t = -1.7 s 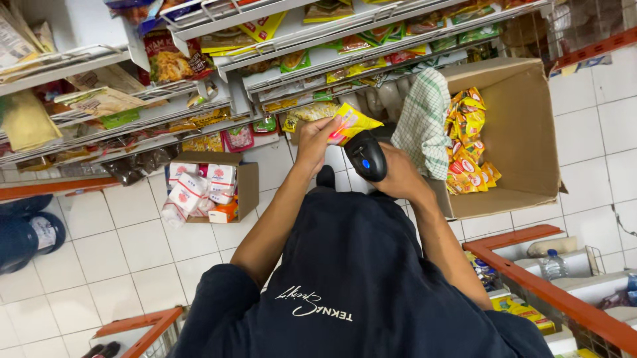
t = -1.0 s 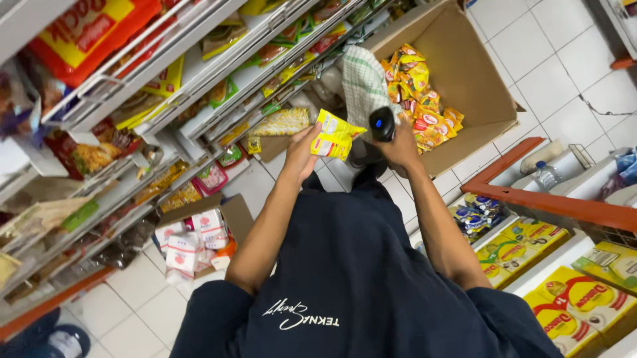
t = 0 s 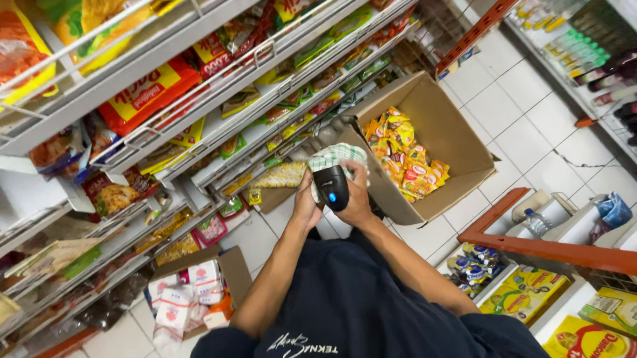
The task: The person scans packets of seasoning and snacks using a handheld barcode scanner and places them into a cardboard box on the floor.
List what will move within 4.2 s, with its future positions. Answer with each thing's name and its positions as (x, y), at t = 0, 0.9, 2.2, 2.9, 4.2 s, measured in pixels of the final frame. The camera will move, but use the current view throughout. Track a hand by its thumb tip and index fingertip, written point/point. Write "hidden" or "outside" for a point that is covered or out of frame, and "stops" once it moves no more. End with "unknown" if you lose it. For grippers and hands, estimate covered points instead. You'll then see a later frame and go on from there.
black handheld barcode scanner: (331, 188) (320, 190) (338, 159) (344, 171) (389, 164)
green and white checked cloth: (336, 160) (311, 154) (310, 134) (314, 144) (361, 161)
yellow Sasa seasoning packet: (313, 181) (290, 169) (304, 162) (305, 157) (332, 177)
left hand: (315, 176)/(319, 161) (295, 175)/(292, 164) (293, 169)/(298, 166) (307, 169)/(306, 158) (334, 182)/(336, 175)
right hand: (330, 194)/(334, 174) (314, 196)/(313, 180) (320, 172)/(330, 152) (324, 186)/(330, 166) (389, 174)/(393, 160)

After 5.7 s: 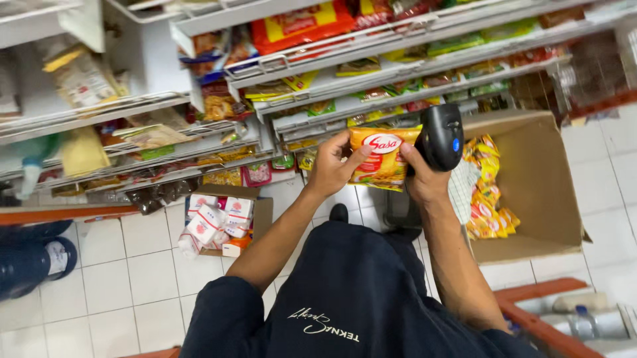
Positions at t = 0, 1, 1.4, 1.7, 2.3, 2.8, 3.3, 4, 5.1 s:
black handheld barcode scanner: (440, 137) (419, 63) outside outside outside (495, 143) (464, 229) (426, 227) (465, 217)
yellow Sasa seasoning packet: (382, 156) (332, 27) outside outside outside stops
left hand: (365, 147)/(368, 141) (300, 57)/(260, 1) outside outside outside (460, 154)/(462, 148) (452, 205)/(438, 207) (451, 206)/(441, 209) (455, 206)/(448, 200)
right hand: (402, 149)/(415, 128) (368, 78)/(388, 57) outside outside outside (467, 139)/(481, 129) (451, 222)/(451, 227) (418, 226)/(420, 219) (456, 216)/(451, 211)

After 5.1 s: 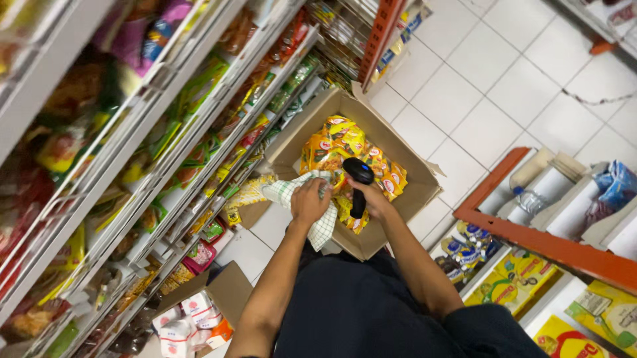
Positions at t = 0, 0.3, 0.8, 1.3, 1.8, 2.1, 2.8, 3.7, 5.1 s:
black handheld barcode scanner: (358, 173) (360, 184) (312, 221) (336, 192) (345, 182) (346, 161) (317, 149) (234, 190) (195, 296)
yellow Sasa seasoning packet: (338, 181) (334, 185) (297, 228) (297, 211) (304, 188) (308, 167) (271, 153) (188, 217) (134, 265)
left hand: (330, 187)/(324, 182) (343, 203)/(326, 166) (316, 223)/(320, 215) (284, 203)/(296, 191) (279, 177)/(289, 164) (294, 161)/(300, 150) (257, 175)/(240, 149) (209, 240)/(181, 216) (179, 279)/(128, 262)
right hand: (348, 181)/(346, 176) (348, 198)/(348, 189) (302, 240)/(303, 225) (319, 212)/(323, 199) (324, 200)/(331, 177) (326, 178)/(333, 156) (290, 172)/(297, 155) (221, 213)/(225, 201) (203, 319)/(212, 310)

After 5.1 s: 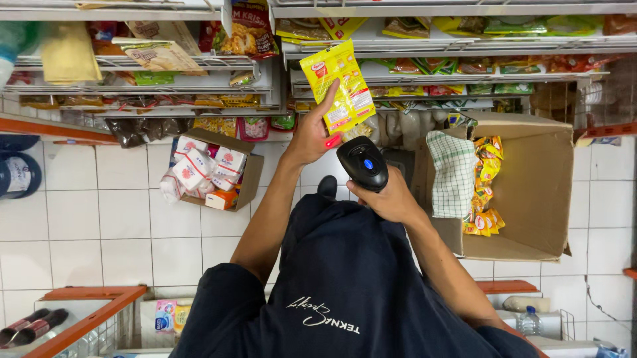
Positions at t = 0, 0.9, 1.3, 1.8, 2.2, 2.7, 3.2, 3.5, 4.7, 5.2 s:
black handheld barcode scanner: (363, 163) (430, 121) (435, 114) (495, 66) (531, 53) outside outside outside (507, 211) (466, 235)
yellow Sasa seasoning packet: (337, 87) (387, 104) (376, 110) (396, 84) outside outside outside outside outside hidden
left hand: (343, 136)/(339, 81) (354, 131)/(337, 87) (359, 111)/(358, 113) (382, 101)/(384, 84) (415, 12)/outside outside outside outside (487, 192)/(489, 189) (458, 213)/(445, 209)
right hand: (348, 184)/(357, 186) (395, 140)/(401, 115) (402, 135)/(416, 101) (439, 85)/(461, 65) (463, 56)/(496, 38) outside outside outside (493, 198)/(507, 201) (451, 229)/(452, 228)

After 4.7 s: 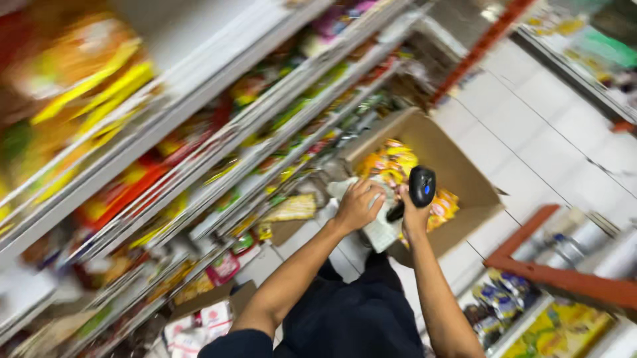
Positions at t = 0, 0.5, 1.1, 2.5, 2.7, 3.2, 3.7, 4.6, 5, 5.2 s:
black handheld barcode scanner: (421, 187) (429, 210) (386, 207) (387, 207) (394, 198) (442, 174) (434, 157) (383, 175) (362, 174) (340, 176)
yellow Sasa seasoning packet: hidden hidden hidden hidden (386, 208) (407, 176) (389, 166) (336, 181) (318, 187) (316, 203)
left hand: (385, 198)/(385, 194) (398, 212)/(389, 215) (393, 210)/(382, 209) (390, 200)/(383, 202) (392, 199)/(384, 200) (396, 176)/(381, 172) (385, 166)/(372, 158) (345, 196)/(323, 183) (324, 200)/(296, 190) (306, 203)/(271, 188)
right hand: (403, 187)/(415, 179) (414, 216)/(415, 214) (382, 214)/(382, 205) (387, 218)/(393, 210) (393, 208)/(395, 209) (443, 188)/(426, 178) (413, 174)/(418, 159) (359, 194)/(368, 176) (337, 196)/(342, 176) (328, 206)/(325, 179)

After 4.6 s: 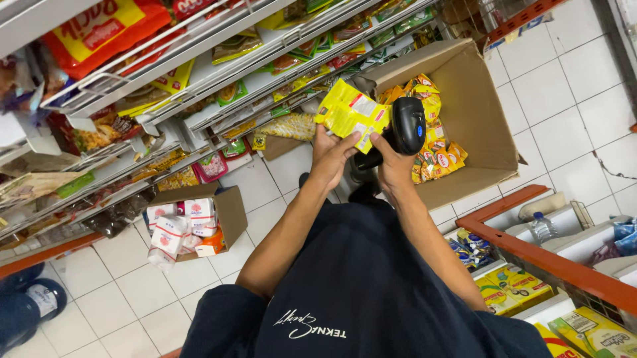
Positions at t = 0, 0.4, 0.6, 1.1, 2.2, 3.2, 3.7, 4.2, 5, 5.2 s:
black handheld barcode scanner: (407, 125) (385, 116) (359, 111) (355, 112) (302, 148) (375, 131) (396, 132) (388, 127) (383, 130) (365, 148)
green and white checked cloth: (393, 150) (393, 150) (393, 150) (393, 150) (393, 150) (354, 131) (365, 146) (366, 155) (364, 162) (369, 186)
yellow Sasa seasoning packet: (353, 115) (331, 116) (324, 133) (304, 144) (263, 132) (323, 151) (329, 125) (348, 142) (342, 156) (339, 161)
left hand: (357, 135)/(338, 113) (334, 133)/(307, 113) (313, 130)/(280, 100) (301, 131)/(296, 131) (257, 126)/(261, 127) (299, 144)/(311, 135) (321, 132)/(333, 124) (348, 153)/(350, 124) (331, 132)/(344, 136) (326, 135)/(342, 141)
right hand: (372, 138)/(390, 121) (348, 132)/(362, 112) (336, 140)/(342, 109) (327, 132)/(337, 116) (288, 169)/(297, 151) (372, 141)/(377, 124) (372, 151)/(379, 132) (364, 144)/(371, 123) (367, 159)/(365, 137) (359, 177)/(354, 151)

